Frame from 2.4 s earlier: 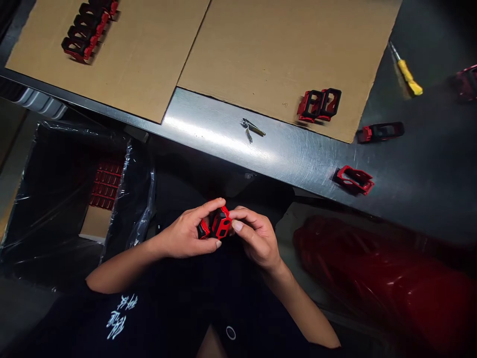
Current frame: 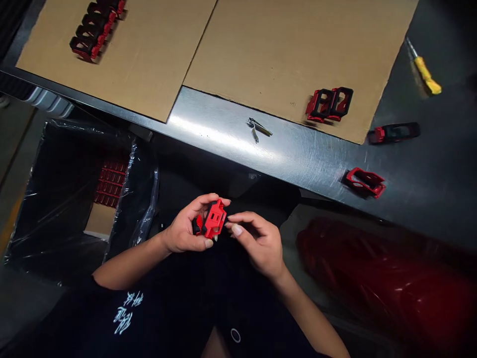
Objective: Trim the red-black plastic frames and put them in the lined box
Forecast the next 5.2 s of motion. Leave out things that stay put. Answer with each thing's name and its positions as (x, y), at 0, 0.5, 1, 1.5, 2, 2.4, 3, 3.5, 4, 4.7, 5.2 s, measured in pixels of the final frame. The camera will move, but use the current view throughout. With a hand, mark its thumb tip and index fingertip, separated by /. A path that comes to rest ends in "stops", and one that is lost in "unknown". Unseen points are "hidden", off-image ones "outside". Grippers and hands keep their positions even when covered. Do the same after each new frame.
red-black plastic frame: (215, 220) (229, 237) (226, 229) (226, 226) (229, 234) (229, 235) (227, 237) (218, 231) (205, 224) (205, 226) (218, 240)
red-black plastic frame: (199, 224) (209, 240) (207, 232) (205, 231) (207, 236) (208, 237) (206, 235) (202, 231) (188, 230) (187, 233) hidden
metal nail clipper: (259, 128) (259, 128) (259, 128) (260, 131) (244, 248) (244, 250) (241, 251) (232, 241) (267, 142) (270, 135) (271, 135)
left hand: (214, 246)/(221, 199) (218, 245)/(237, 211) (217, 243)/(233, 205) (219, 243)/(229, 200) (221, 248)/(235, 206) (223, 249)/(236, 208) (224, 261)/(236, 211) (219, 246)/(226, 207) (213, 251)/(203, 208) (213, 250)/(199, 213) (222, 254)/(217, 235)
right hand: (231, 226)/(227, 221) (225, 233)/(224, 234) (221, 235)/(221, 238) (254, 137)/(266, 129) (240, 258)/(238, 253) (235, 258)/(234, 257) (236, 260)/(231, 256) (234, 251)/(230, 249) (262, 150)/(273, 149) (265, 142)/(271, 143) (218, 231)/(214, 240)

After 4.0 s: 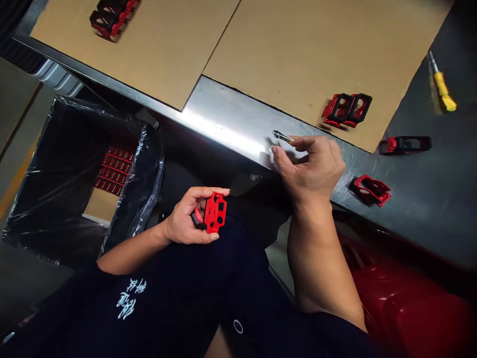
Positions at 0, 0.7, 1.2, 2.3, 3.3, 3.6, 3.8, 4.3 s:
red-black plastic frame: (215, 213) (215, 215) (226, 229) (227, 237) (227, 239) (225, 235) (223, 232) (219, 221)
red-black plastic frame: (198, 217) (197, 220) hidden hidden (209, 240) (208, 235) (206, 230) (204, 225)
left hand: (220, 240)/(215, 196) (220, 240)/(213, 200) (228, 244)/(229, 223) (228, 250)/(233, 231) (227, 253)/(235, 228) (225, 256)/(230, 220) (225, 258)/(223, 212) (221, 254)/(224, 196)
right hand: (277, 147)/(288, 146) (280, 139)/(286, 141) (227, 222)/(221, 229) (234, 234)/(235, 253) (235, 238)/(238, 258) (242, 237)/(224, 236) (232, 237)/(221, 235) (222, 235)/(218, 230)

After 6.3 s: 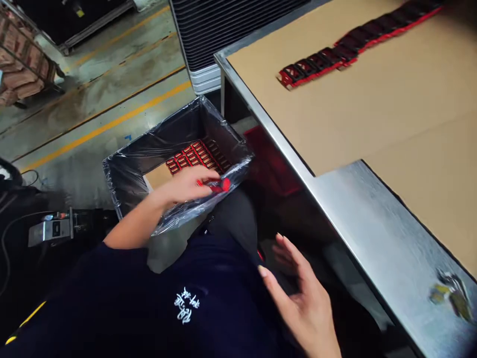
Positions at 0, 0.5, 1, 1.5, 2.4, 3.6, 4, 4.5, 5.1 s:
red-black plastic frame: (218, 185) (175, 196) hidden hidden hidden hidden hidden hidden hidden
red-black plastic frame: (244, 237) (220, 207) (201, 183) (327, 307) (338, 328) (330, 332) (330, 321) (327, 316) (322, 321)
left hand: (209, 191)/(216, 180) (180, 180)/(177, 181) (217, 169)/(215, 172) (380, 300)/(354, 299) (321, 338)/(362, 312) (303, 315)/(372, 341) (309, 326)/(356, 302) (321, 348)/(359, 302) (317, 341)/(373, 321)
right hand: (264, 269)/(281, 239) (266, 254)/(273, 250) (258, 261)/(258, 253) (305, 309)/(307, 320) (327, 334)/(326, 348) outside/(327, 348) (332, 353)/(327, 348) (317, 334)/(320, 337) (310, 332)/(308, 331)

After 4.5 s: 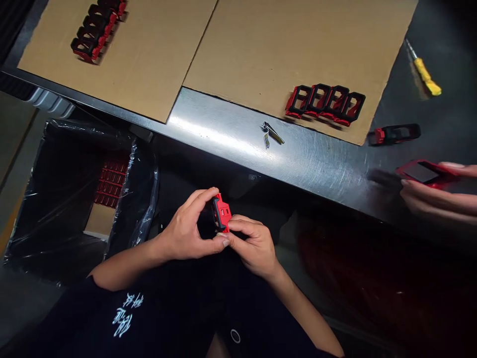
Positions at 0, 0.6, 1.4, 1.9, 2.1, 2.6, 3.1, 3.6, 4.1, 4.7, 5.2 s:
red-black plastic frame: (221, 214) (221, 219) (221, 223) (221, 221) (222, 223) (223, 222) (62, 68) (57, 55) (58, 59) stops
red-black plastic frame: (426, 174) (426, 174) (426, 174) (426, 174) (426, 174) (426, 174) (426, 174) (426, 174) outside (291, 58) (257, 119)
left hand: (226, 237)/(221, 190) (223, 235)/(223, 196) (223, 239)/(226, 200) (222, 237)/(212, 190) (222, 236)/(210, 192) (224, 237)/(228, 198) (107, 90)/(89, 74) (87, 58)/(63, 50) (242, 29)/(238, 20) (292, 58)/(270, 28) (285, 132)/(270, 93)
right hand: (220, 231)/(216, 233) (219, 233)/(212, 235) (241, 211)/(230, 226) (233, 220)/(227, 227) (228, 224)/(225, 223) (227, 217)/(224, 221) (303, 163)/(303, 161) (300, 160)/(294, 161) (303, 158)/(295, 157) (300, 158)/(294, 158) (298, 160)/(292, 160)

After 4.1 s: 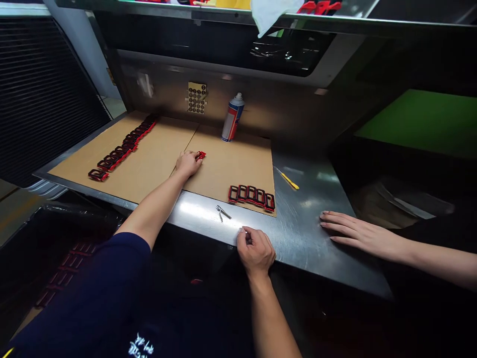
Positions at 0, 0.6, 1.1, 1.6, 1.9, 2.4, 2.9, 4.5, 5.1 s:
red-black plastic frame: (199, 156) (216, 188) (210, 208) (206, 218) (195, 226) (183, 228) (185, 233) hidden hidden
left hand: (202, 160)/(200, 156) (214, 192)/(208, 176) (217, 219)/(211, 200) (206, 222)/(203, 201) (191, 220)/(200, 211) (182, 219)/(192, 215) (182, 222)/(195, 216) unknown

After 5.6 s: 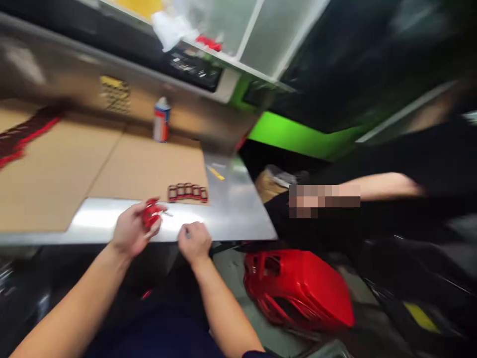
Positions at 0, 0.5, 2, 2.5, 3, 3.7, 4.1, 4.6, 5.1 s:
red-black plastic frame: (151, 214) (149, 221) (150, 226) (191, 194) (191, 194) (182, 205) (146, 241) (97, 229) outside
left hand: (149, 208)/(157, 202) (145, 242)/(153, 204) (161, 248)/(154, 211) (149, 222)/(146, 204) (165, 211)/(163, 188) (174, 201)/(175, 198) (143, 256)/(138, 251) (74, 238)/(77, 237) outside
right hand: (186, 229)/(182, 234) (182, 228)/(180, 229) (171, 228)/(156, 229) (196, 191)/(193, 196) (197, 193)/(189, 196) (189, 218)/(187, 214) (182, 230)/(180, 230) stops

